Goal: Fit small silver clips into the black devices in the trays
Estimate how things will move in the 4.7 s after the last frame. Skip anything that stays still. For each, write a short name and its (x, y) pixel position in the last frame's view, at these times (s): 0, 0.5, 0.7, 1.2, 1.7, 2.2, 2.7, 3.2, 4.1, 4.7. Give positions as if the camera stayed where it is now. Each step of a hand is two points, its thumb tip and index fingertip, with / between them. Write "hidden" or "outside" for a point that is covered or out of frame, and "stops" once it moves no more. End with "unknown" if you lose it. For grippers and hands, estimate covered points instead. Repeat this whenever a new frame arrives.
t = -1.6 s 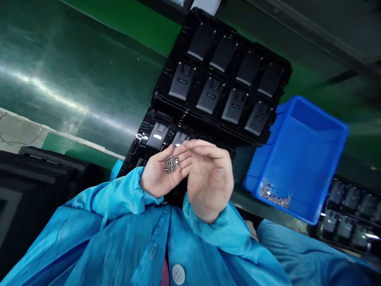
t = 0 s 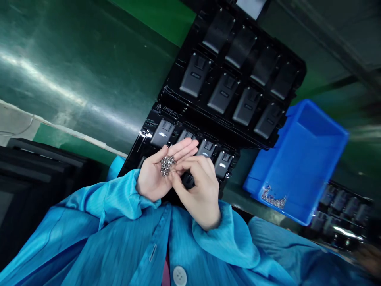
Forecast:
handful of small silver clips: (167, 164) (168, 166) (170, 167) (173, 173) (174, 172) (174, 171) (173, 170) (169, 165) (169, 163) (173, 167)
left hand: (168, 144)/(186, 139) (170, 144)/(190, 140) (172, 145)/(192, 141) (185, 158)/(199, 146) (174, 146)/(202, 149) (174, 145)/(198, 143) (175, 147)/(197, 143) (178, 151)/(187, 145) (176, 152)/(182, 144) (179, 153)/(191, 144)
right hand: (175, 169)/(176, 171) (186, 167)/(184, 170) (185, 168)/(184, 169) (191, 164)/(188, 164) (189, 169)/(187, 170) (186, 170)/(184, 171) (185, 171)/(183, 173) (208, 140)/(206, 140) (201, 143)/(195, 137) (183, 159)/(182, 161)

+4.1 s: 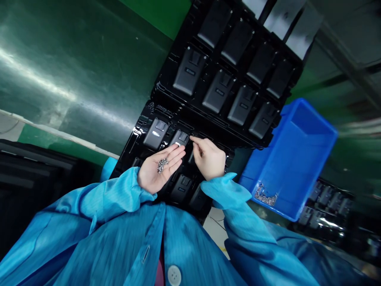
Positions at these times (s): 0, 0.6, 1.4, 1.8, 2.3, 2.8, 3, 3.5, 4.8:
handful of small silver clips: (163, 164) (166, 169) (163, 167) (164, 166) (164, 166) (156, 162) (155, 164) (156, 166) (143, 159)
left hand: (170, 153)/(177, 145) (173, 154)/(185, 145) (171, 154)/(179, 145) (169, 153)/(177, 146) (168, 152)/(177, 145) (159, 144)/(174, 136) (158, 142)/(178, 136) (156, 143)/(177, 137) (146, 143)/(156, 136)
right hand: (195, 143)/(190, 137) (177, 161)/(175, 163) (189, 135)/(185, 137) (184, 129)/(182, 131) (186, 142)/(179, 130) (183, 149)/(177, 145) (168, 162)/(166, 164) (161, 167)/(160, 168) (174, 126)/(172, 128)

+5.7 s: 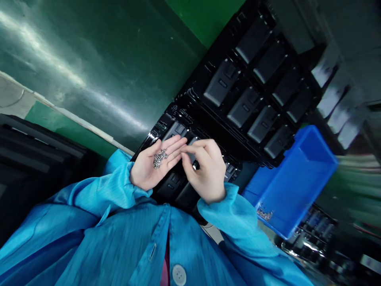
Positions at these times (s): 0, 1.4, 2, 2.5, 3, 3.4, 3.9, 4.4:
handful of small silver clips: (159, 158) (158, 162) (159, 160) (160, 160) (157, 158) (191, 178) (213, 190) (210, 189)
left hand: (161, 139)/(177, 136) (165, 145)/(175, 141) (163, 143)/(173, 139) (163, 143)/(173, 138) (162, 140)/(173, 135) (200, 156)/(217, 155) (227, 172)/(238, 170) (223, 172)/(234, 172)
right hand: (186, 151)/(180, 149) (190, 130)/(188, 130) (181, 119)/(183, 120) (180, 125)/(177, 121) (189, 134)/(183, 118) (210, 185)/(206, 187) (228, 192)/(225, 193) (230, 195)/(227, 196)

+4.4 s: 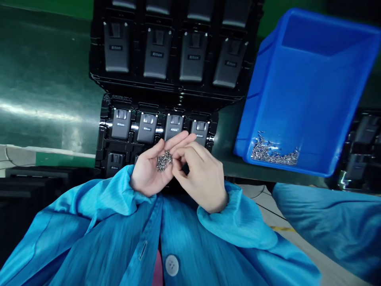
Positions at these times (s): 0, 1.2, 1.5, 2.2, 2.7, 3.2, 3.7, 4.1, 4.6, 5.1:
handful of small silver clips: (164, 160) (164, 163) (165, 164) (170, 179) (170, 178) (170, 177) (165, 170) stops
left hand: (165, 139)/(186, 133) (165, 144)/(184, 138) (167, 145)/(185, 139) (181, 167)/(194, 167) (181, 166)/(193, 166) (180, 166)/(195, 165) (169, 152)/(190, 152) (166, 148)/(187, 147) stops
right hand: (179, 158)/(176, 161) (180, 154)/(177, 154) (189, 156)/(184, 156) (206, 163)/(202, 164) (203, 162)/(199, 163) (205, 170)/(198, 160) (178, 175)/(176, 176) (171, 174)/(171, 175) (169, 172)/(169, 173) (169, 172)/(168, 173)

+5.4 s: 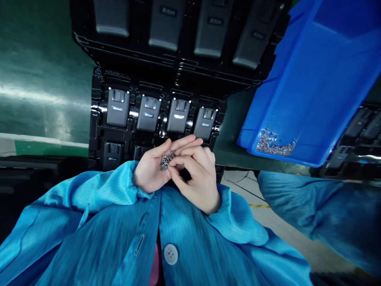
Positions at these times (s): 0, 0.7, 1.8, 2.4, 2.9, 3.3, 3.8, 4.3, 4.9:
handful of small silver clips: (167, 160) (168, 158) (171, 152) (172, 150) (171, 150) (147, 141) (145, 142) (149, 147) (155, 152)
left hand: (171, 138)/(197, 136) (170, 138)/(195, 137) (169, 136)/(187, 131) (168, 134)/(188, 128) (166, 134)/(186, 130) (141, 128)/(156, 119) (139, 129)/(154, 120) (144, 132)/(163, 125) (150, 137)/(169, 130)
right hand: (173, 164)/(172, 165) (167, 168)/(168, 164) (183, 157)/(181, 157) (178, 160)/(178, 161) (181, 160)/(179, 163) (195, 154)/(193, 155) (191, 155)/(188, 158) (192, 163)/(190, 156) (162, 157)/(159, 158)

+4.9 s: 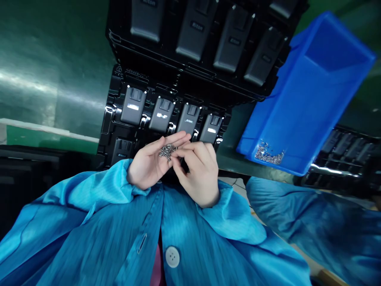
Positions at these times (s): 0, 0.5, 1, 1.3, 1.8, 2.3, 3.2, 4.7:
handful of small silver clips: (167, 151) (166, 152) (165, 151) (165, 151) (160, 147) (159, 156) (160, 164) (161, 163)
left hand: (165, 136)/(181, 131) (170, 140)/(185, 135) (163, 142)/(180, 132) (164, 141)/(181, 132) (159, 135)/(178, 129) (159, 144)/(177, 143) (163, 154)/(177, 154) (163, 152)/(178, 151)

